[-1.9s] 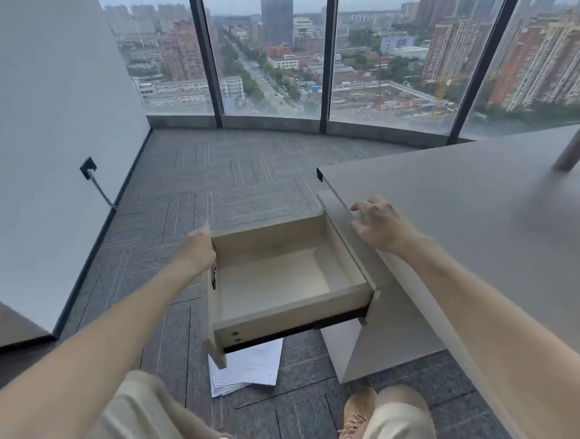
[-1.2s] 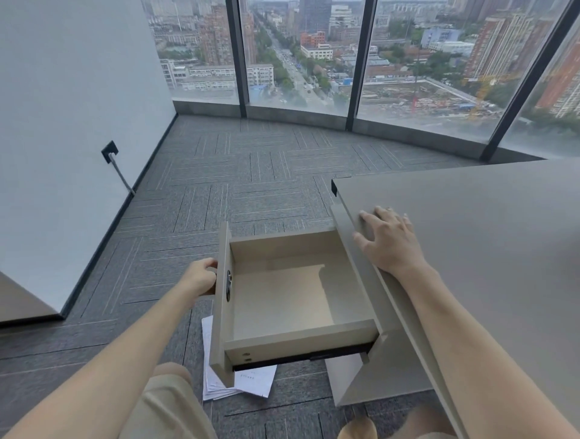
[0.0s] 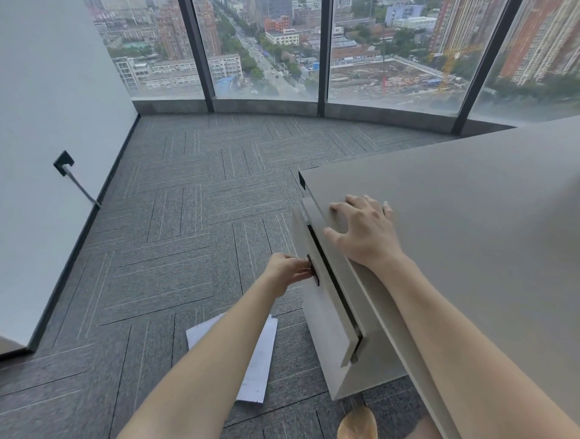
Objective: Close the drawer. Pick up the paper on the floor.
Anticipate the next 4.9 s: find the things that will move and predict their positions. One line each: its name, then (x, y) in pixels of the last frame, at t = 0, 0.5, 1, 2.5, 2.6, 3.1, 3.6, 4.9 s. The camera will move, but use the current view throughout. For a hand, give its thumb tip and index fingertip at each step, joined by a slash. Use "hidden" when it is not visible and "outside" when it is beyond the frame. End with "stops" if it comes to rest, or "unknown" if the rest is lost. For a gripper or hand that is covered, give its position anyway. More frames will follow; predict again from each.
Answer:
beige wooden drawer: (326, 285) (326, 271) (230, 352) (230, 352) (230, 352) (230, 352) (230, 352) hidden
stack of white printed papers: (252, 360) (252, 360) (252, 360) (252, 360) (252, 360) (252, 360) (252, 360) (225, 341)
left hand: (312, 264)/(310, 265) (321, 263)/(320, 264) (318, 260)/(319, 265) (144, 313)/(143, 308) (122, 324)/(119, 313) (110, 347)/(106, 342) (171, 355)/(170, 353) (197, 361)/(196, 357)
right hand: (325, 228)/(331, 205) (326, 230)/(332, 212) (328, 228)/(332, 209) (229, 301)/(235, 265) (204, 313)/(212, 272) (164, 321)/(177, 292) (211, 334)/(221, 323) (248, 348)/(264, 335)

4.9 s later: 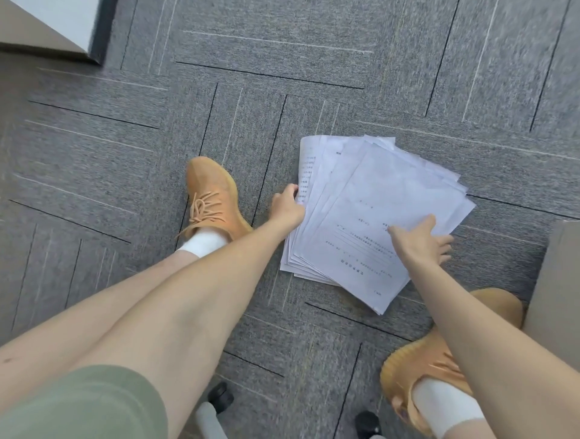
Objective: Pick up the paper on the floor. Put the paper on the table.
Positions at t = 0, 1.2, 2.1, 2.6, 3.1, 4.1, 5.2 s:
stack of white printed papers: (370, 220) (364, 219) (360, 218) (361, 169) hidden hidden hidden
left hand: (301, 205)/(302, 193) (318, 217)/(302, 198) (321, 217)/(317, 200) (300, 163)/(299, 144) unknown
right hand: (393, 230)/(431, 220) (388, 230)/(421, 212) (394, 232)/(413, 209) (425, 189)/(436, 173) unknown

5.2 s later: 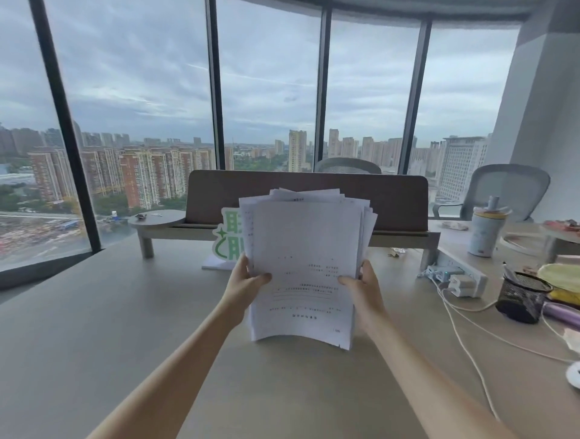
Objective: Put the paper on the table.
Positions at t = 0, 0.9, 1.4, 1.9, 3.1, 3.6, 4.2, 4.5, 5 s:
stack of white printed papers: (304, 268) (290, 267) (291, 262) (288, 262) (284, 259) (241, 267) (146, 299) (122, 303) (123, 284)
left hand: (269, 280)/(267, 256) (253, 271)/(251, 244) (257, 269)/(258, 254) (253, 279)/(257, 256) (243, 303)/(256, 290) (203, 305)/(206, 300) (91, 326)/(100, 311) (71, 315)/(75, 307) (74, 292)/(81, 287)
right hand: (340, 281)/(344, 270) (321, 243)/(331, 222) (322, 256)/(328, 250) (315, 254)/(320, 247) (310, 287)/(310, 274) (272, 279)/(279, 262) (189, 306)/(178, 300) (162, 305)/(154, 296) (161, 288)/(151, 290)

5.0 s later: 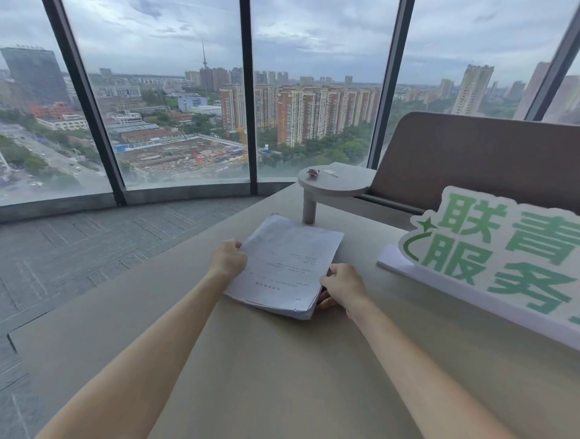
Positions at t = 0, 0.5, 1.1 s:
right hand: (328, 285)/(315, 281) (324, 276)/(315, 279) (324, 268)/(328, 282)

